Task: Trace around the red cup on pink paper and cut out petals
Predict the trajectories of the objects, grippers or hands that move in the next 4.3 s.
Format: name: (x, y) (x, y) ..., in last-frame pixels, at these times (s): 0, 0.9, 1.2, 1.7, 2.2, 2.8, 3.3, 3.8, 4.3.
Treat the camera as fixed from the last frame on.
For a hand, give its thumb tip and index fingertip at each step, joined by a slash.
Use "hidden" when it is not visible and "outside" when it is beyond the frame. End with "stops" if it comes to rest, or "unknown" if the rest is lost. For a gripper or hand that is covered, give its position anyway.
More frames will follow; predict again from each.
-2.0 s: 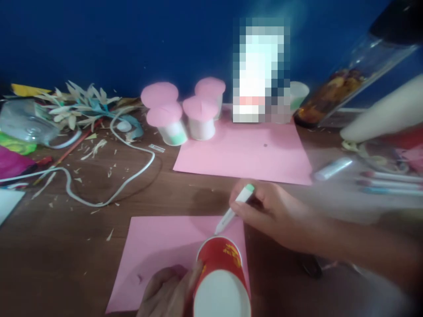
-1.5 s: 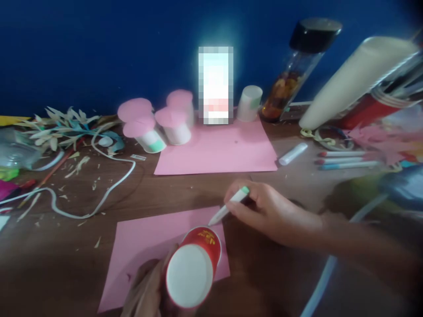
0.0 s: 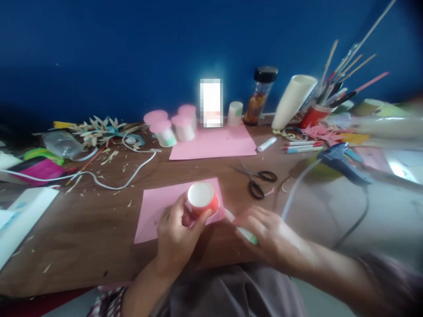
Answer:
white pen with green end: (239, 226) (228, 248) (263, 220) (209, 176) (210, 177) (224, 171) (198, 277) (180, 236) (183, 234)
left hand: (206, 211)/(191, 196) (206, 211)/(191, 195) (207, 210)/(190, 194) (202, 209)/(189, 191) (188, 193)/(198, 185) (202, 190)/(196, 189) (201, 191)/(201, 186) stops
right hand: (240, 233)/(233, 228) (232, 256)/(226, 252) (254, 233)/(244, 225) (199, 202)/(198, 182) (198, 202)/(199, 186) (204, 202)/(207, 180) (194, 284)/(186, 271) (176, 239)/(177, 234) (178, 236)/(180, 231)

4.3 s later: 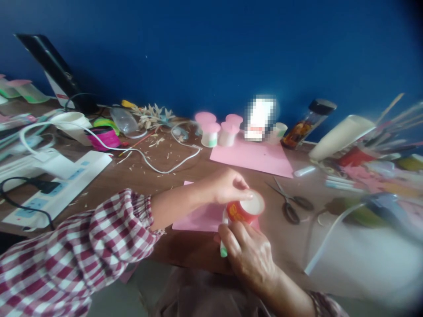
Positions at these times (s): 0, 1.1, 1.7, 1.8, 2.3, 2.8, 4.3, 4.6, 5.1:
red paper cup: (245, 209) (246, 208) (247, 209) (247, 209) (248, 208) (248, 209) (250, 209) (250, 208) (245, 191)
white pen with green end: (224, 234) (229, 241) (236, 249) (238, 250) (246, 254) (259, 252) (313, 232) (311, 237) (290, 224)
left hand: (254, 197)/(249, 193) (255, 197)/(249, 192) (257, 197)/(250, 193) (257, 197)/(250, 193) (257, 196)/(251, 193) (256, 195)/(250, 192) (257, 195)/(249, 192) (255, 193)/(247, 190) (242, 171)/(236, 170)
right hand: (220, 234)/(221, 230) (227, 243)/(225, 236) (232, 253)/(231, 247) (233, 254)/(232, 248) (241, 258)/(240, 250) (258, 253)/(253, 251) (312, 238)/(307, 228) (297, 250)/(300, 234) (289, 247)/(279, 224)

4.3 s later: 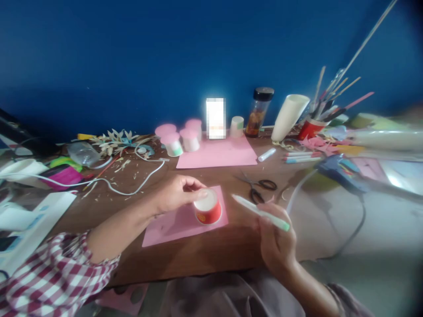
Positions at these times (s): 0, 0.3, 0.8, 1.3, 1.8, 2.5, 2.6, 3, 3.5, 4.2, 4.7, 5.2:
red paper cup: (208, 207) (208, 206) (198, 192) (170, 185) (165, 199) (169, 201) (170, 201) (172, 202) (172, 205) stops
white pen with green end: (261, 212) (259, 218) (246, 211) (246, 211) (244, 212) (244, 214) (243, 213) (244, 213) (244, 213) (243, 213) (243, 213) (243, 226)
left hand: (208, 193)/(208, 191) (207, 191)/(206, 190) (186, 176)/(188, 175) (155, 169)/(158, 168) (155, 183)/(160, 182) (163, 184)/(168, 184) (163, 185)/(167, 185) (164, 186)/(168, 186) (165, 189)/(170, 189) (162, 195)/(167, 192) (175, 215)/(166, 191) (173, 213)/(158, 191)
right hand: (262, 218)/(256, 210) (252, 232)/(246, 218) (249, 232)/(234, 214) (247, 231)/(233, 216) (245, 231)/(232, 217) (244, 231)/(231, 217) (244, 231)/(231, 217) (244, 232)/(231, 216) (242, 229)/(231, 216) (244, 230)/(232, 215) (243, 230)/(230, 216) (243, 237)/(233, 220)

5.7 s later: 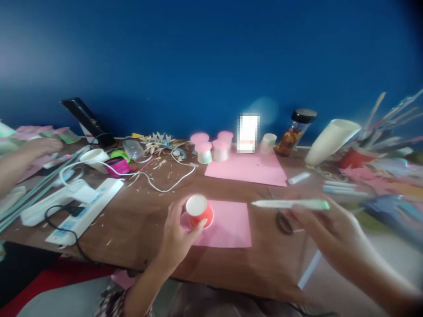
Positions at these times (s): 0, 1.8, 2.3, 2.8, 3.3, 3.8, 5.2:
white pen with green end: (291, 204) (203, 182) (206, 183) (214, 186) (222, 192) (226, 203) (231, 222)
right hand: (293, 208)/(286, 206) (201, 182)/(204, 187) (205, 183)/(206, 188) (212, 186)/(214, 189) (223, 192)/(222, 195) (227, 204)/(224, 206) (231, 224)/(228, 219)

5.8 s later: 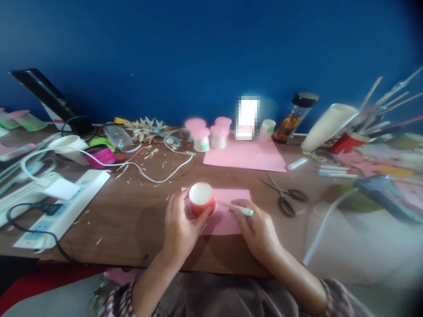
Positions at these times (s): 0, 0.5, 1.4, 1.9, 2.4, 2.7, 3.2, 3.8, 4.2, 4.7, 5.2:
white pen with green end: (236, 208) (234, 218) (234, 226) (234, 226) (227, 236) (226, 234) (225, 233) (231, 228) (243, 219) (252, 188) (208, 171)
right hand: (237, 210)/(232, 205) (234, 222)/(230, 215) (234, 229)/(229, 224) (234, 229)/(229, 223) (227, 241)/(221, 233) (225, 239)/(218, 231) (225, 239)/(218, 230) (232, 230)/(226, 226) (245, 220)/(240, 215) (236, 215)/(229, 200) (204, 198)/(202, 187)

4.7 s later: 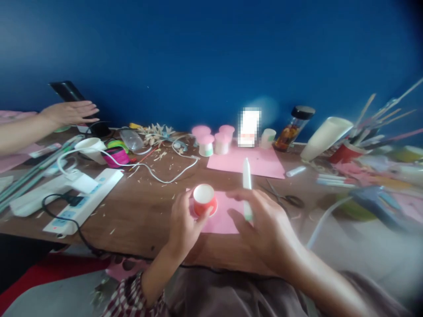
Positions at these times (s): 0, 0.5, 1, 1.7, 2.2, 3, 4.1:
white pen with green end: (247, 188) (211, 174) (211, 174) (200, 148) (171, 185) (173, 193) (180, 184)
left hand: (207, 207)/(196, 190) (208, 207)/(195, 191) (206, 209)/(202, 195) stops
right hand: (233, 211)/(228, 198) (206, 197)/(205, 188) (204, 197)/(203, 187) (202, 145)/(203, 155) (165, 183)/(178, 188) (167, 195)/(176, 196) (175, 181)/(185, 185)

